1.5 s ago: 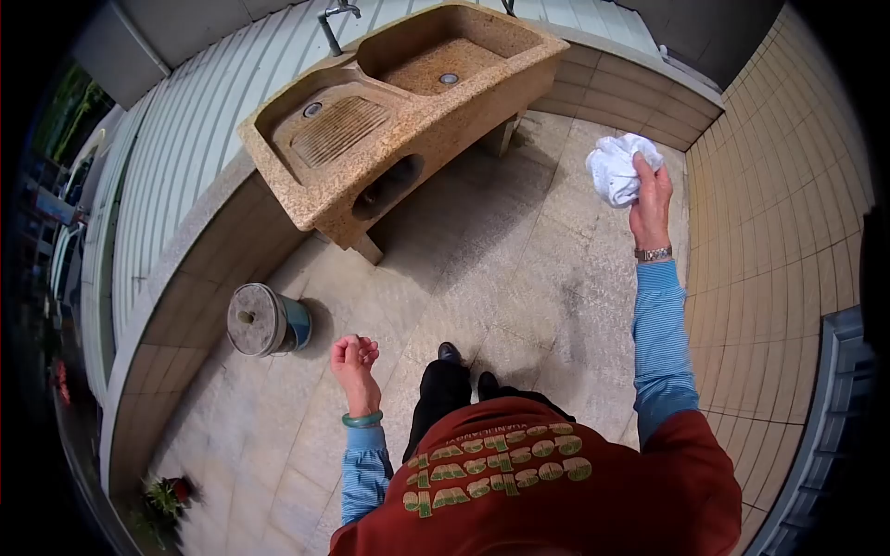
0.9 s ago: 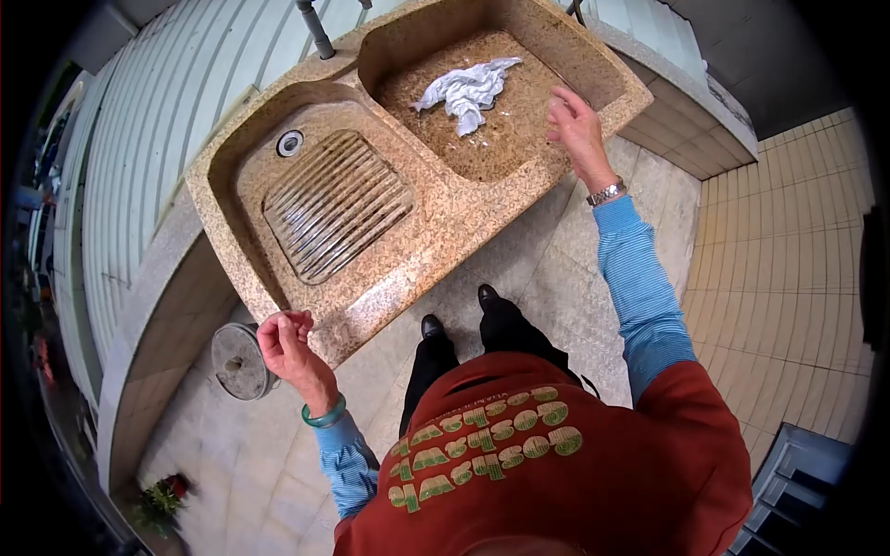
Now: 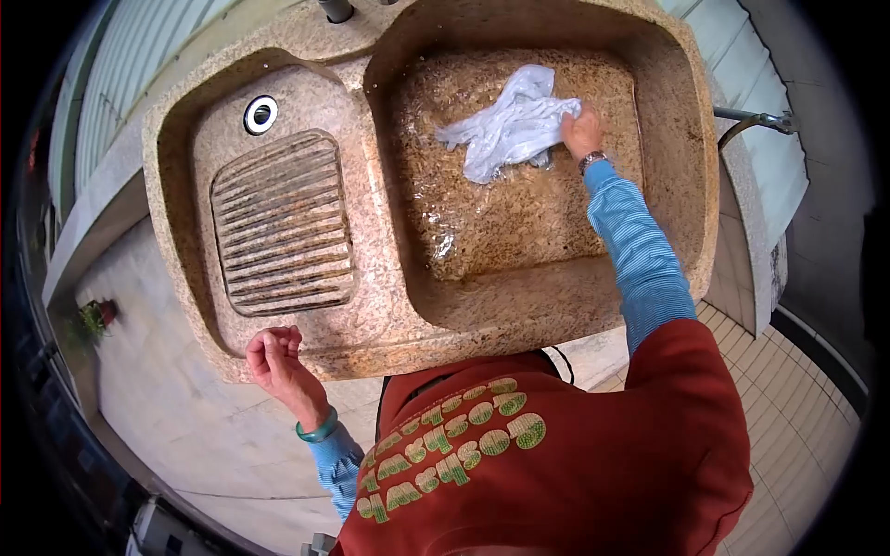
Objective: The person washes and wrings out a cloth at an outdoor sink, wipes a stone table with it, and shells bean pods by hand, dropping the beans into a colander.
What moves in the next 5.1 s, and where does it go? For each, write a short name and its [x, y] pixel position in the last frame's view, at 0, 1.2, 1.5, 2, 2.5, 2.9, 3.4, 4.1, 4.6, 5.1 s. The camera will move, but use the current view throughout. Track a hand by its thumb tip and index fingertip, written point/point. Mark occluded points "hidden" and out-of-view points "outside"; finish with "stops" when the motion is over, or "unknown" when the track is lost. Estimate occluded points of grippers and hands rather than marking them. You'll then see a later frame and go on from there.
white cloth: [510, 125] [271, 258] [253, 240] [253, 260] [276, 255] [273, 267] [272, 256] [293, 242] [286, 259] [281, 267]
left hand: [266, 338]/[269, 333] [265, 354]/[198, 314] [250, 302]/[240, 293] [273, 293]/[237, 273] [274, 286]/[238, 267] [299, 312]/[234, 270] [288, 296]/[236, 271] [294, 278]/[249, 255] [290, 274]/[261, 249] [291, 271]/[259, 245]
right hand: [557, 115]/[567, 105] [190, 341]/[193, 272] [217, 247]/[225, 232] [233, 288]/[229, 274] [226, 257]/[227, 240] [236, 272]/[240, 259] [226, 262]/[232, 243] [256, 256]/[261, 239] [259, 284]/[255, 260] [266, 297]/[272, 285]

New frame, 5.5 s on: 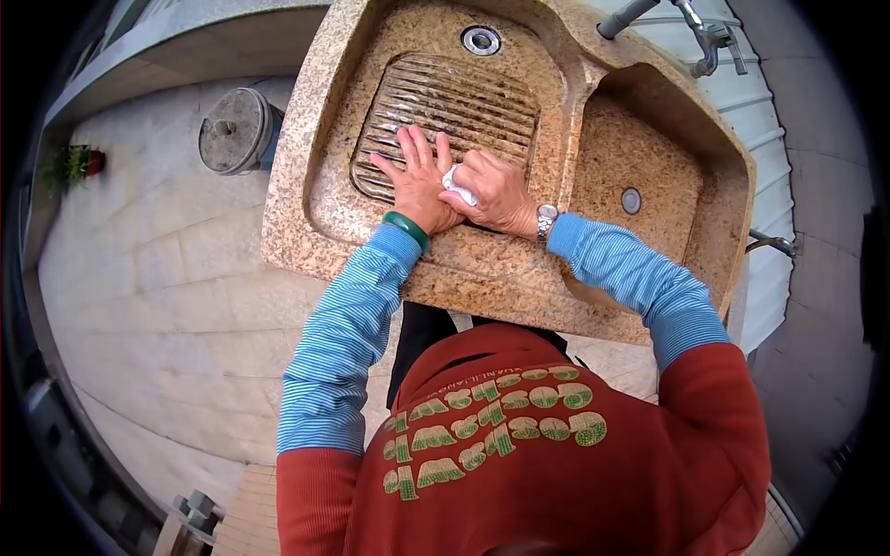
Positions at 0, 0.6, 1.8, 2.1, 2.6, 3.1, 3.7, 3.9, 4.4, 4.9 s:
white cloth: [460, 186] [461, 164] [458, 158] [456, 177] [483, 135] [565, 141] [691, 180] [683, 183] [677, 185] [615, 183]
left hand: [477, 201]/[434, 136] [487, 211]/[434, 145] [487, 209]/[435, 151] [477, 210]/[436, 134] [449, 124]/[451, 109] [490, 68]/[502, 73] [651, 79]/[650, 100] [687, 89]/[679, 98] [632, 200]/[611, 177] [612, 164]/[586, 178]
right hand: [447, 198]/[458, 177] [437, 127]/[448, 123] [439, 121]/[452, 121] [455, 171]/[468, 167] [528, 90]/[518, 108] [600, 162]/[609, 141] [733, 178]/[731, 184] [730, 176]/[730, 184] [665, 223]/[668, 212] [608, 178]/[610, 159]

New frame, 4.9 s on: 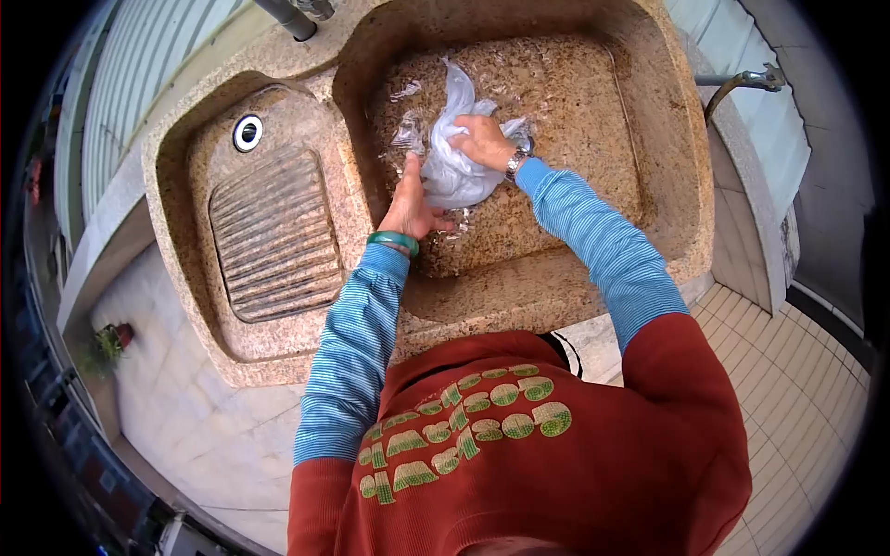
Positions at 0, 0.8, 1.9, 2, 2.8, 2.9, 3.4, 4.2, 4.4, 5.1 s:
white cloth: [459, 150] [438, 165] [433, 179] [438, 169] [419, 179] [418, 176] [350, 203] [246, 336] [242, 350] [213, 360]
left hand: [414, 150]/[423, 167] [421, 143]/[443, 138] [405, 151]/[431, 153] [409, 159]/[425, 153] [459, 215]/[423, 175] [455, 207]/[400, 166] [347, 232]/[375, 190] [235, 334]/[262, 325] [246, 363]/[260, 347] [183, 310]/[201, 301]
right hand: [452, 148]/[448, 122] [441, 153]/[447, 146] [447, 208]/[439, 186] [451, 182]/[447, 162] [380, 154]/[399, 148] [374, 146]/[397, 140] [338, 138]/[328, 135] [189, 319]/[196, 291] [201, 330]/[205, 321] [192, 401]/[174, 385]

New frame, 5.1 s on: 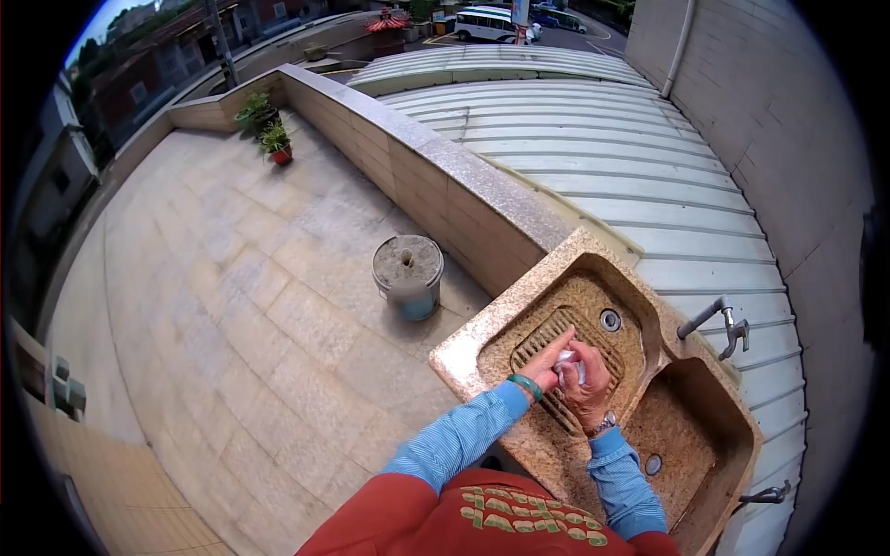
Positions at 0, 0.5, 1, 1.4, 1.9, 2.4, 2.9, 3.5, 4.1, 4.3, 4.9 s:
white cloth: [569, 368] [589, 390] [598, 372] [601, 389] [602, 387] [584, 398] [605, 394] [595, 389] [604, 384] [594, 381] [610, 392]
left hand: [571, 328]/[576, 342] [595, 367]/[586, 362] [599, 385]/[598, 381] [611, 400]/[612, 402] [604, 382]/[609, 402] [599, 411]/[594, 413] [602, 401]/[615, 404] [601, 387]/[606, 406] [612, 405]/[607, 402] [606, 399]/[599, 395] [609, 400]/[621, 415]
right hand: [568, 360]/[577, 342] [600, 364]/[595, 367] [629, 336]/[608, 337] [602, 349]/[600, 356] [634, 330]/[596, 333] [582, 356]/[583, 365] [637, 356]/[602, 342] [622, 333]/[578, 333] [594, 351]/[594, 355] [585, 350]/[589, 353] [635, 348]/[587, 346]

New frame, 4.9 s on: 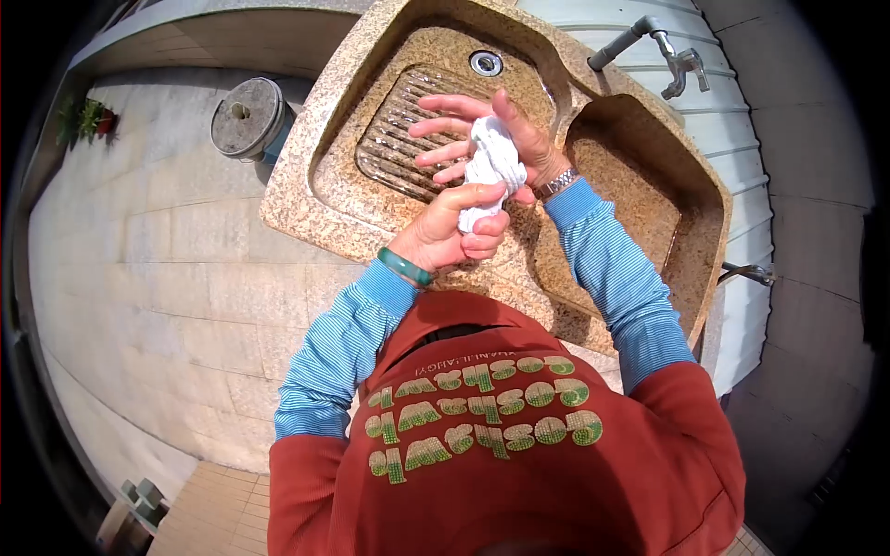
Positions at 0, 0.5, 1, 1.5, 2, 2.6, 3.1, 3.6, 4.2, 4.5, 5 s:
white cloth: [491, 170] [503, 188] [484, 162] [462, 144] [436, 200] [342, 215] [287, 259] [178, 313] [104, 334] [87, 302] [67, 328]
left hand: [493, 182]/[527, 200] [519, 225]/[509, 222] [494, 177]/[484, 172] [454, 164]/[437, 144] [432, 218]/[414, 189] [313, 221]/[327, 210] [269, 268]/[280, 255] [178, 328]/[172, 322] [102, 351]/[102, 335] [83, 325]/[85, 318] [60, 343]/[63, 335]
right hand: [506, 89]/[427, 109] [464, 138]/[462, 151] [479, 104]/[481, 117] [494, 109]/[485, 123] [481, 216]/[479, 221] [483, 212]/[483, 218] [462, 139]/[485, 119] [180, 320]/[182, 299] [115, 322]/[117, 302] [85, 297]/[93, 291] [68, 317]/[71, 310]

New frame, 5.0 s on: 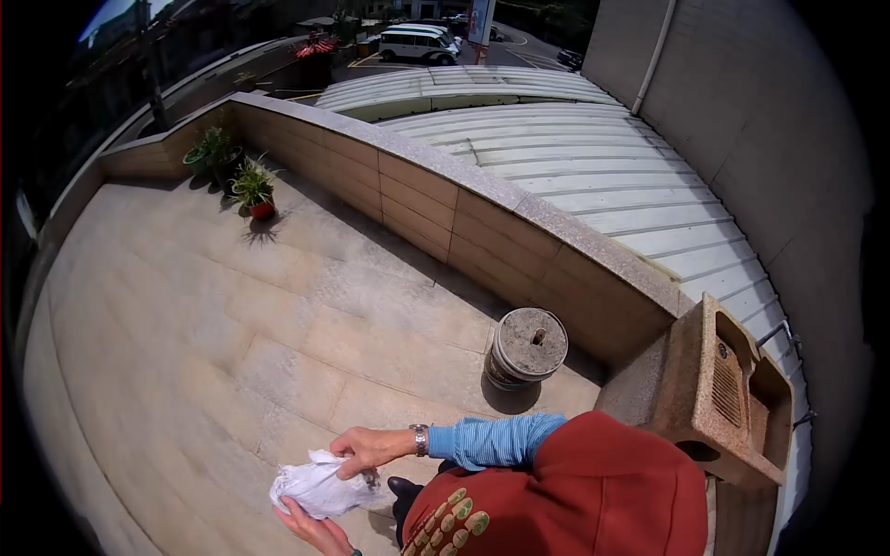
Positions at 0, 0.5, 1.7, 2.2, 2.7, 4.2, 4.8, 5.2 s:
white cloth: [324, 486] [240, 346] [151, 274] [126, 262] [104, 267] [50, 308] [35, 305] [32, 311]
left hand: [285, 501]/[276, 482] [211, 355]/[214, 352] [125, 284]/[132, 294] [115, 271]/[123, 272] [95, 294]/[101, 296] [39, 320]/[41, 319] [35, 301]/[36, 301] [28, 313]/[30, 314]
right hand: [346, 475]/[348, 465] [262, 325]/[269, 332] [152, 251]/[150, 257] [124, 244]/[124, 249] [104, 235]/[102, 244] [59, 271]/[59, 276] [37, 297]/[38, 297] [33, 308]/[33, 308]

